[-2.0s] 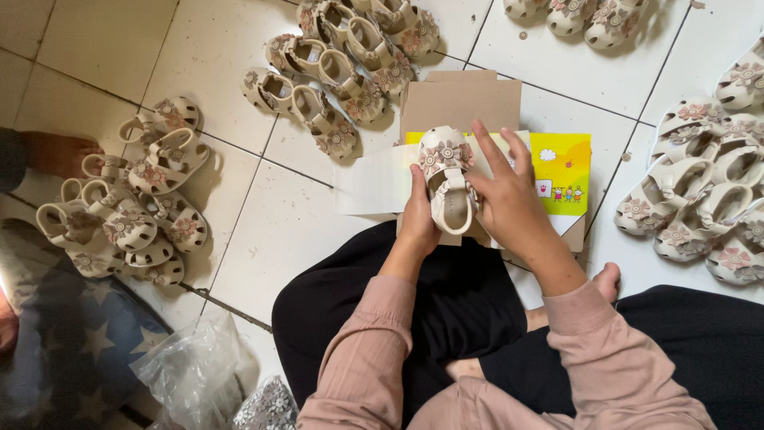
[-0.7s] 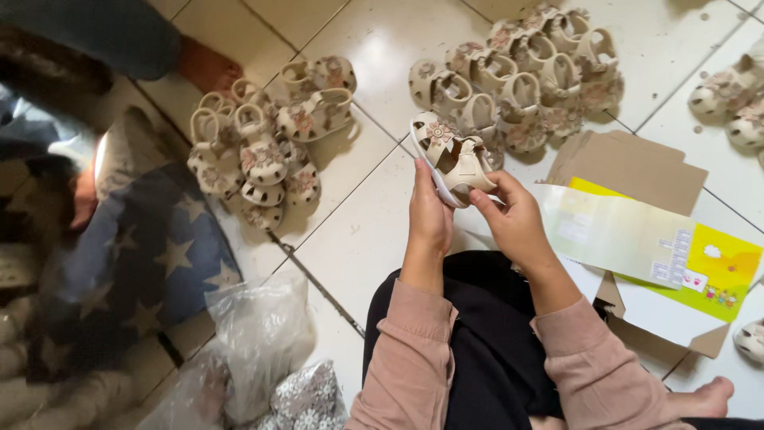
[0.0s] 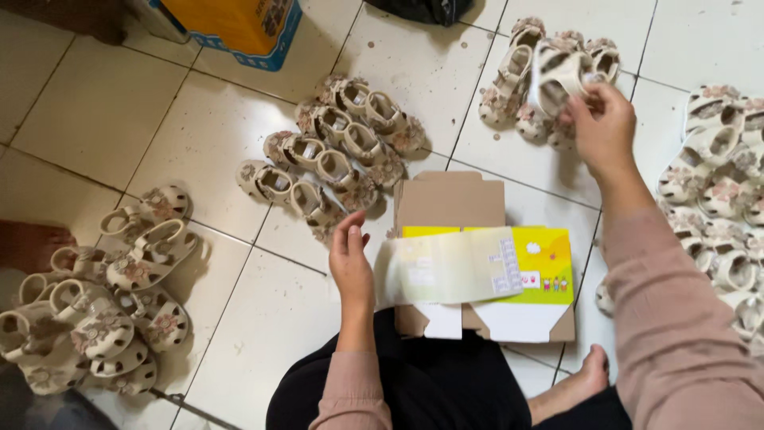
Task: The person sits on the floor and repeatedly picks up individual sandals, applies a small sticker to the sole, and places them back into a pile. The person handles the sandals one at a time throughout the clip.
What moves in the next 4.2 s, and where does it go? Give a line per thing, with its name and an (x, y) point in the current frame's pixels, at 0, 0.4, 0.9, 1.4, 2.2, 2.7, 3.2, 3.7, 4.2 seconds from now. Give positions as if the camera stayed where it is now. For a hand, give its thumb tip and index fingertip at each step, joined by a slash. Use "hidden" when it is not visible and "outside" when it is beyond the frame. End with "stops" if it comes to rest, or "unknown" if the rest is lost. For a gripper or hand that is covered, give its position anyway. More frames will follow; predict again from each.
cream sandal with flowers: (559, 78) (502, 29) hidden hidden (479, 72) hidden hidden hidden hidden
cream sandal with flowers: (152, 257) (152, 257) (152, 257) (152, 257) (403, 226) (435, 272) stops
pale sticker backing sheet: (451, 266) (451, 266) (451, 266) (451, 266) (451, 266) (451, 266) (472, 267) stops
left hand: (354, 228)/(361, 216) (357, 229)/(361, 218) (352, 222)/(357, 210) (225, 295)/(220, 283) (302, 257)/(310, 241) (402, 254)/(428, 242) stops
right hand: (568, 100)/(570, 94) (502, 29)/(507, 29) (436, 56)/(428, 23) (218, 237)/(187, 224) (449, 238)/(416, 231) (557, 252)/(554, 245) (503, 274)/(514, 246) (503, 273)/(508, 244) (504, 262)/(509, 247)

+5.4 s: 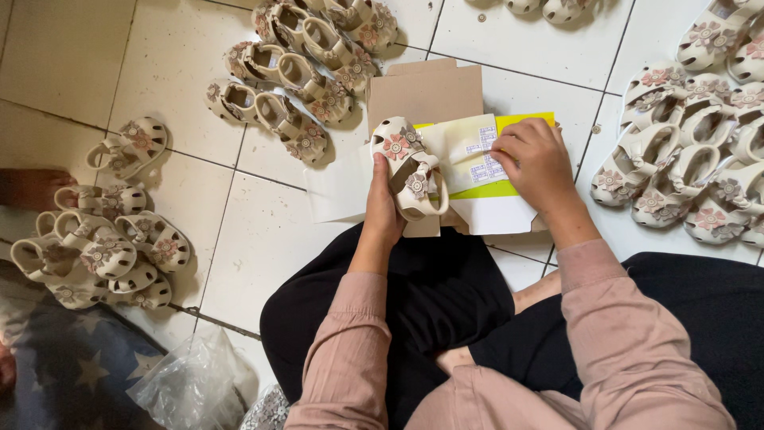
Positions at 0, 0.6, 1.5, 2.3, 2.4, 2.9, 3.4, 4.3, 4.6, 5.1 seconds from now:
cream sandal with flowers: (409, 168) (408, 167) (405, 166) (432, 150) (428, 151) (429, 152) (429, 153) (428, 153) (438, 149) (430, 125)
pale sticker backing sheet: (448, 155) (444, 157) (445, 158) (386, 172) (383, 172) stops
left hand: (376, 156)/(408, 146) (373, 155)/(406, 145) (371, 153)/(403, 142) (391, 137)/(442, 127) (391, 138)/(442, 127) (390, 140)/(441, 128) (391, 142)/(441, 130) (390, 141)/(442, 131) (411, 150)/(426, 129) (453, 172)/(383, 117)
right hand: (491, 157)/(496, 149) (492, 157)/(495, 150) (493, 166)/(493, 155) (488, 166)/(488, 156) (488, 168)/(488, 158) (494, 169)/(489, 159) (495, 169)/(492, 161) (490, 171)/(497, 163) stops

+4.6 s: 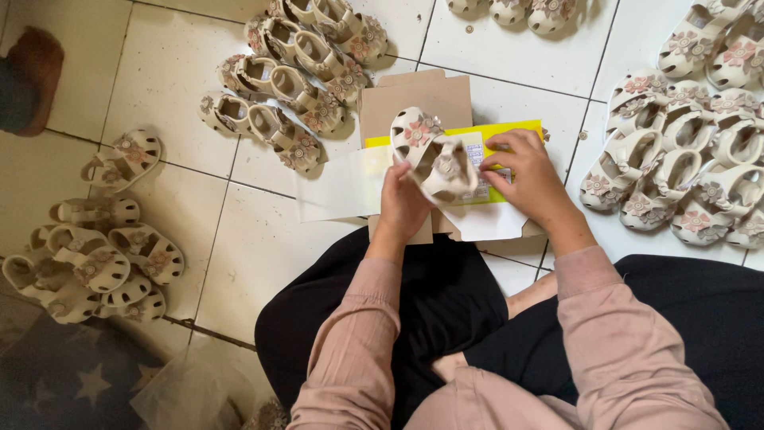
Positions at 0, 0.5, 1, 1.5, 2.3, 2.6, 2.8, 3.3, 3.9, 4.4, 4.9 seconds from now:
cream sandal with flowers: (432, 156) (424, 134) (417, 134) (431, 154) (446, 162) (446, 162) (446, 162) (436, 159) (407, 144) (224, 162) (225, 146)
left hand: (406, 158)/(420, 137) (448, 179)/(378, 126) (446, 173)/(374, 123) (396, 157)/(438, 145) (411, 162)/(454, 156) (410, 161)/(454, 152) (410, 163)/(452, 152) (402, 165)/(446, 157) (375, 158)/(398, 138) (185, 241)/(183, 229) (192, 251)/(190, 244)
right hand: (484, 177)/(485, 169) (480, 179)/(488, 170) (487, 170)/(490, 163) (494, 168)/(477, 162) (471, 181)/(454, 159) (475, 180)/(460, 172) (480, 183)/(465, 178) (478, 180)/(452, 175) (467, 190)/(464, 146) (247, 161)/(252, 155) (148, 188)/(111, 164)

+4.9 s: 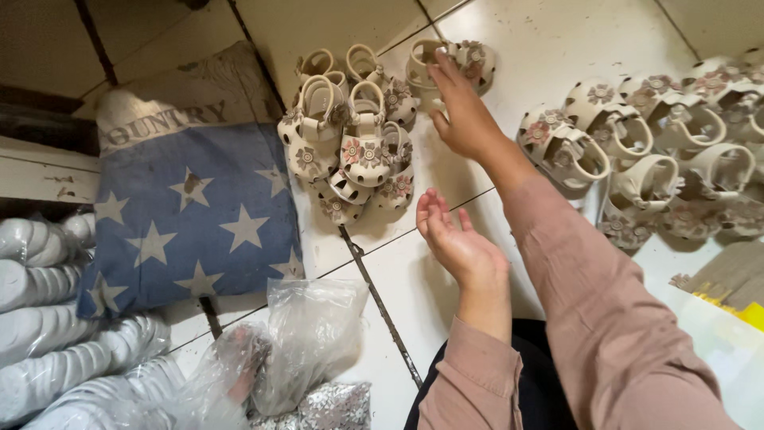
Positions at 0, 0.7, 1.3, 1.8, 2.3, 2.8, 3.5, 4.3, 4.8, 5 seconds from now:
cream sandal with flowers: (454, 66) (641, 203) outside (695, 375) (694, 363) (699, 368) (700, 368) (708, 379) (720, 395) (723, 399)
pale sticker backing sheet: (704, 340) (704, 340) (704, 340) outside outside outside (744, 348) (708, 337) (673, 321) (677, 330)
left hand: (432, 210)/(425, 196) (557, 205)/(569, 190) outside (671, 316)/(733, 340) (670, 303)/(728, 330) (677, 309)/(735, 337) (678, 310)/(737, 339) (687, 321)/(738, 356) (697, 332)/(753, 372) (702, 338)/(755, 373)
right hand: (432, 107)/(433, 59) (702, 253)/(668, 223) outside (762, 423)/outside (746, 421)/outside (753, 423)/outside (745, 415)/(757, 407) outside (759, 423)/outside outside

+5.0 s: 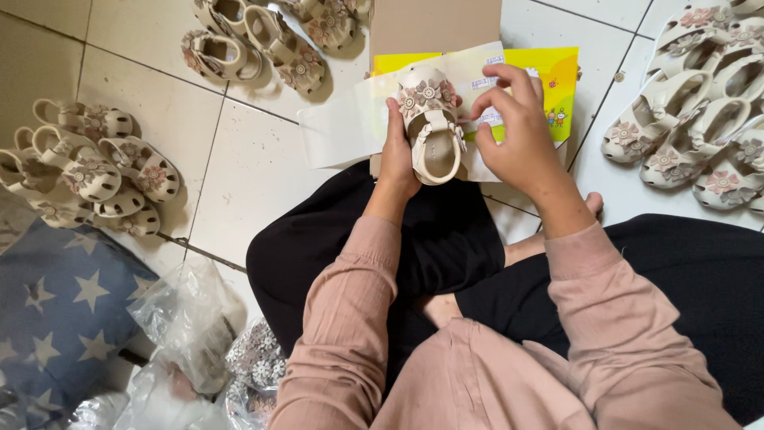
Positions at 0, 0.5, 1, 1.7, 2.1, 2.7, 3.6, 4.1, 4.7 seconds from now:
cream sandal with flowers: (431, 125) (435, 129) (434, 130) (436, 133) (420, 131) (425, 130) (568, 139) (569, 130) (704, 162)
left hand: (389, 98)/(444, 90) (392, 103)/(440, 94) (391, 103)/(441, 93) (394, 107)/(445, 100) (378, 105)/(435, 88) (380, 103)/(444, 88) (473, 161)/(497, 124) (486, 175)/(502, 164) (517, 217)/(524, 204)
right hand: (484, 128)/(481, 120) (464, 142)/(454, 131) (460, 142)/(452, 132) (473, 144)/(448, 134) (463, 139)/(447, 144) (456, 142)/(449, 149) (618, 151)/(596, 134) (629, 153)/(605, 139) (685, 192)/(713, 190)

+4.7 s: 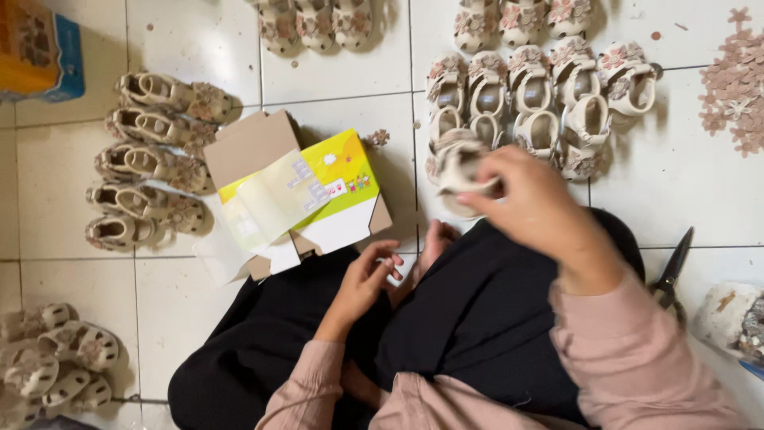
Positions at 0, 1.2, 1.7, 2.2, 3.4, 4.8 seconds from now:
cream sandal with flowers: (24, 367) (24, 367) (24, 367) (16, 358) (215, 260) (291, 226)
pale sticker backing sheet: (265, 213) (265, 213) (265, 213) (265, 213) (265, 213) (245, 219)
left hand: (391, 261)/(398, 246) (328, 268)/(324, 253) (133, 369)/(80, 382) (71, 349)/(18, 370) (152, 282)/(179, 235) (247, 218)/(292, 189)
right hand: (464, 201)/(487, 189) (578, 35)/(576, 15) (503, 246)/(478, 225) (456, 224)/(448, 210) (344, 166)/(338, 159) (318, 182)/(314, 171)

